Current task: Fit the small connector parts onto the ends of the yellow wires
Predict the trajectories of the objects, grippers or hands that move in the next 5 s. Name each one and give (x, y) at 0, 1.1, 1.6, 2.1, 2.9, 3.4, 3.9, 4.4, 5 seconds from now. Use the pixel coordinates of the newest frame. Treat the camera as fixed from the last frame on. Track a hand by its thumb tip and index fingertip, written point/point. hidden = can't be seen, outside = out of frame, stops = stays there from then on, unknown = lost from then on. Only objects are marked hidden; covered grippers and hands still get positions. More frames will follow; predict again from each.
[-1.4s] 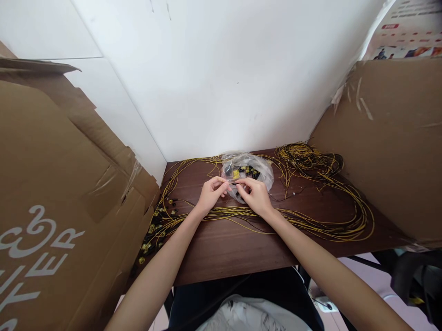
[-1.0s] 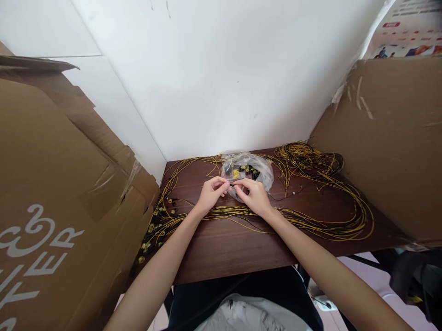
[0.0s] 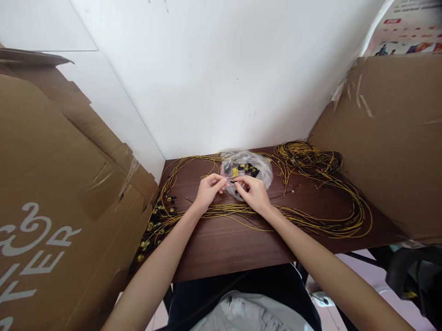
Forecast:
small black connector sleeve: (232, 181) (227, 179) (223, 177) (225, 177) (227, 179) (233, 184) (234, 181) stops
left hand: (228, 180)/(226, 182) (227, 179)/(225, 180) (221, 176)/(220, 175) (225, 178)/(223, 177) (227, 179)/(225, 179) (233, 185)/(231, 184) (230, 181)/(230, 183) stops
right hand: (237, 184)/(233, 182) (249, 173)/(242, 173) (251, 170)/(248, 175) (253, 174)/(248, 170) (251, 173)/(245, 172) (235, 188)/(232, 183) (239, 184)/(236, 182) stops

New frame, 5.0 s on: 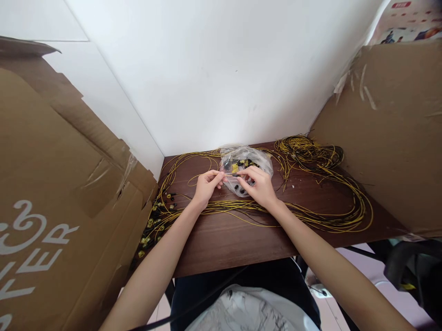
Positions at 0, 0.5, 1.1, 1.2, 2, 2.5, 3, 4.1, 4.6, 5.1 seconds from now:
thin yellow wire: (219, 175) (221, 178) (218, 175) (218, 175) (217, 174) (214, 173) (210, 173) stops
left hand: (226, 174)/(226, 178) (229, 177)/(228, 182) (224, 173)/(224, 177) (224, 173)/(224, 177) (231, 181)/(230, 179) (234, 183)/(233, 179) (234, 183)/(232, 181) (235, 183)/(233, 181) (235, 184)/(233, 181) (232, 181)/(234, 179)

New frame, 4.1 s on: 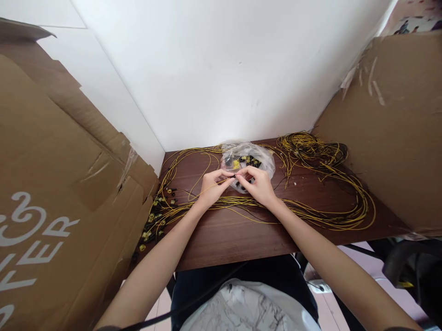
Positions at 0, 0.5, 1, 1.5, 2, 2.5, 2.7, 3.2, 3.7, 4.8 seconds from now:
left hand: (236, 179)/(234, 177) (236, 180)/(235, 177) (234, 177)/(235, 175) (231, 175)/(235, 175) stops
right hand: (238, 176)/(237, 177) (238, 177)/(237, 179) (237, 179)/(235, 176) (235, 179)/(234, 176) (236, 178)/(236, 176) (251, 170)/(244, 171) (252, 172)/(246, 172) (250, 174)/(247, 174) (248, 176)/(243, 177) (252, 172)/(244, 166)

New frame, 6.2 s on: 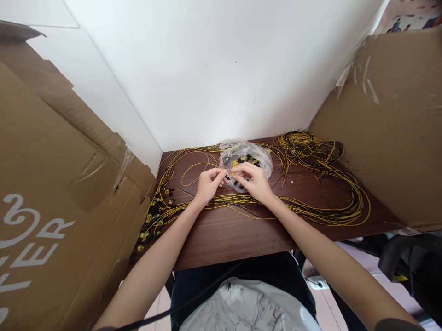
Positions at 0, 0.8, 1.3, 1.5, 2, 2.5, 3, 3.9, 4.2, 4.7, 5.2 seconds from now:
left hand: (228, 172)/(229, 176) (229, 172)/(230, 178) (228, 172)/(230, 178) (229, 172)/(230, 178) (232, 178)/(231, 175) stops

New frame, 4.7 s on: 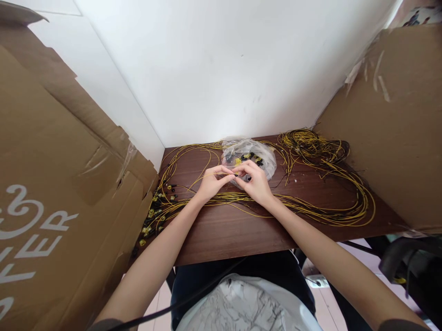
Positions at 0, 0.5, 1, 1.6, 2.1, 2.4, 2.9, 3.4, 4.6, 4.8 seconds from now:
small black connector sleeve: (234, 175) (234, 175) (234, 174) (234, 175) (234, 175) (234, 175) (234, 175) (234, 175) (232, 171) (229, 166)
small yellow connector piece: (236, 173) (236, 173) (236, 172) (236, 173) (236, 172) (237, 172) (236, 173) (236, 174) (234, 171) (235, 159)
left hand: (236, 176)/(233, 176) (236, 177)/(233, 176) (236, 177)/(233, 176) (235, 176)/(233, 176) (235, 177)/(233, 176) (235, 177)/(233, 176) (236, 176)/(234, 176) (236, 176)/(233, 176) (234, 172)/(231, 172) (230, 167)/(227, 168)
right hand: (234, 176)/(232, 173) (234, 176)/(233, 174) (235, 176)/(233, 173) (234, 175)/(235, 177) (234, 176)/(237, 166) (234, 176)/(235, 171) (235, 176)/(235, 173) (235, 175)/(237, 178) (232, 172)/(237, 177) (240, 160)/(237, 160)

